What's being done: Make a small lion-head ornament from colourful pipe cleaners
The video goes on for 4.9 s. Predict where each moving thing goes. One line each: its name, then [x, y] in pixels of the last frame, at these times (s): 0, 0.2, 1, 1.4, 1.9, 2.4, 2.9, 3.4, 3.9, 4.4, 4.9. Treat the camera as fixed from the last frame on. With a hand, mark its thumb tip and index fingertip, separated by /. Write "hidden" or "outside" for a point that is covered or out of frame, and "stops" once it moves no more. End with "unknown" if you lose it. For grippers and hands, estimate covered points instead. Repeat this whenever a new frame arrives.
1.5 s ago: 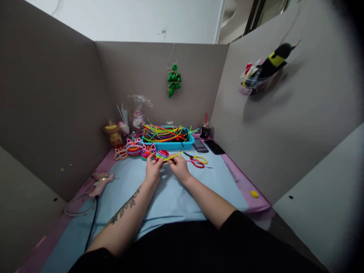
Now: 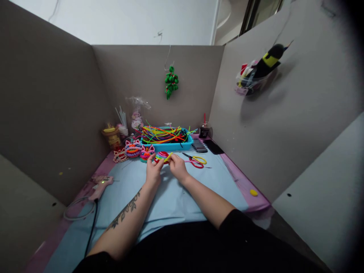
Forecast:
right hand: [171, 160]/[168, 163] [171, 160]/[168, 162] [169, 159]/[168, 161] [168, 161]/[167, 160] [167, 162]/[169, 161] [168, 163]/[169, 160] [171, 155]/[175, 159] [167, 161]/[168, 160] [167, 161]/[169, 160] [166, 161]/[168, 160] [165, 162]/[166, 162]

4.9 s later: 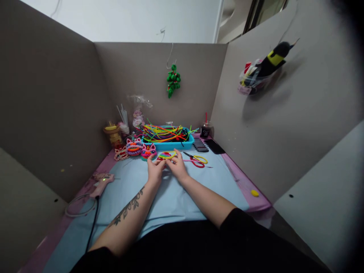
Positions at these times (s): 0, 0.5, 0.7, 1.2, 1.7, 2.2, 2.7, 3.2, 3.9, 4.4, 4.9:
multicoloured pipe-cleaner coil with yellow strand: [165, 156] [163, 157] [164, 156] [164, 156] [163, 157] [162, 158] [164, 157] [165, 157] [166, 158] [171, 167] [170, 169]
left hand: [166, 160]/[155, 154] [169, 164]/[162, 152] [169, 164]/[163, 153] [168, 163]/[161, 151] [168, 160]/[157, 150] [166, 161]/[158, 150] [170, 162]/[161, 151] [167, 160]/[164, 151] [170, 163]/[167, 153] [169, 165]/[171, 162] [171, 168]/[171, 166]
right hand: [166, 161]/[166, 161] [167, 162]/[168, 159] [167, 161]/[168, 158] [168, 161]/[169, 158] [168, 161]/[170, 157] [168, 158]/[167, 160] [171, 157]/[173, 159] [173, 155]/[174, 158] [171, 159]/[172, 160] [170, 162]/[173, 164] [170, 164]/[172, 165]

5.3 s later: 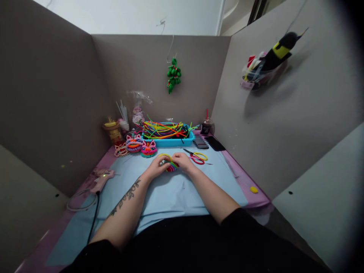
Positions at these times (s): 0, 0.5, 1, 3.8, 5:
multicoloured pipe-cleaner coil with yellow strand: [170, 165] [168, 156] [167, 157] [173, 153] [164, 155]
left hand: [170, 164]/[170, 161] [167, 159]/[163, 146] [171, 164]/[171, 153] [146, 144]/[151, 150] [166, 159]/[164, 148]
right hand: [171, 159]/[173, 161] [172, 153]/[173, 153] [171, 156]/[172, 153] [179, 150]/[183, 148] [171, 155]/[171, 155]

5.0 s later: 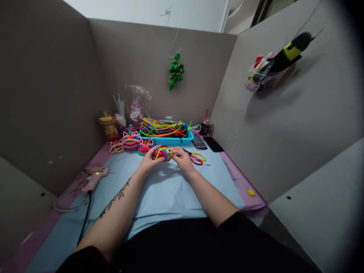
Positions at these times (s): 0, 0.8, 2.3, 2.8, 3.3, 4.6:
multicoloured pipe-cleaner coil with yellow strand: [163, 154] [167, 159] [161, 162] [161, 162] hidden [161, 158]
left hand: [165, 159]/[163, 146] [167, 161]/[167, 151] [166, 160]/[163, 156] [166, 160]/[161, 156] unknown

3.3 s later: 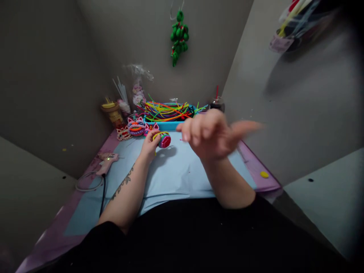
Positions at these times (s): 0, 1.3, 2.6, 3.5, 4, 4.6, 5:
multicoloured pipe-cleaner coil with yellow strand: hidden [166, 142] [167, 147] [169, 146] [171, 145] [166, 134] [167, 137]
right hand: [204, 133]/[190, 138] [172, 138]/[171, 136] [173, 150]/[171, 144] [171, 146]/[173, 146] [172, 145]/[175, 145] [171, 136]/[172, 137] [170, 137]/[173, 140]

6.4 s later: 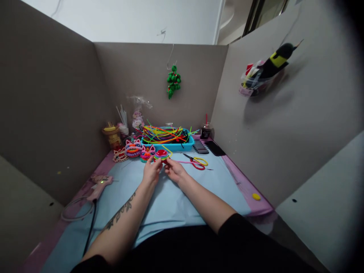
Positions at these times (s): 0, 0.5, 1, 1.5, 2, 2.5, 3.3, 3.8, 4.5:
right hand: [165, 157]/[166, 160] [175, 157]/[171, 153] [173, 156]/[171, 156] [170, 158]/[172, 157] [171, 159]/[172, 157] [166, 163]/[167, 162] [171, 158]/[168, 158] [167, 160]/[166, 159] [169, 160]/[165, 158]

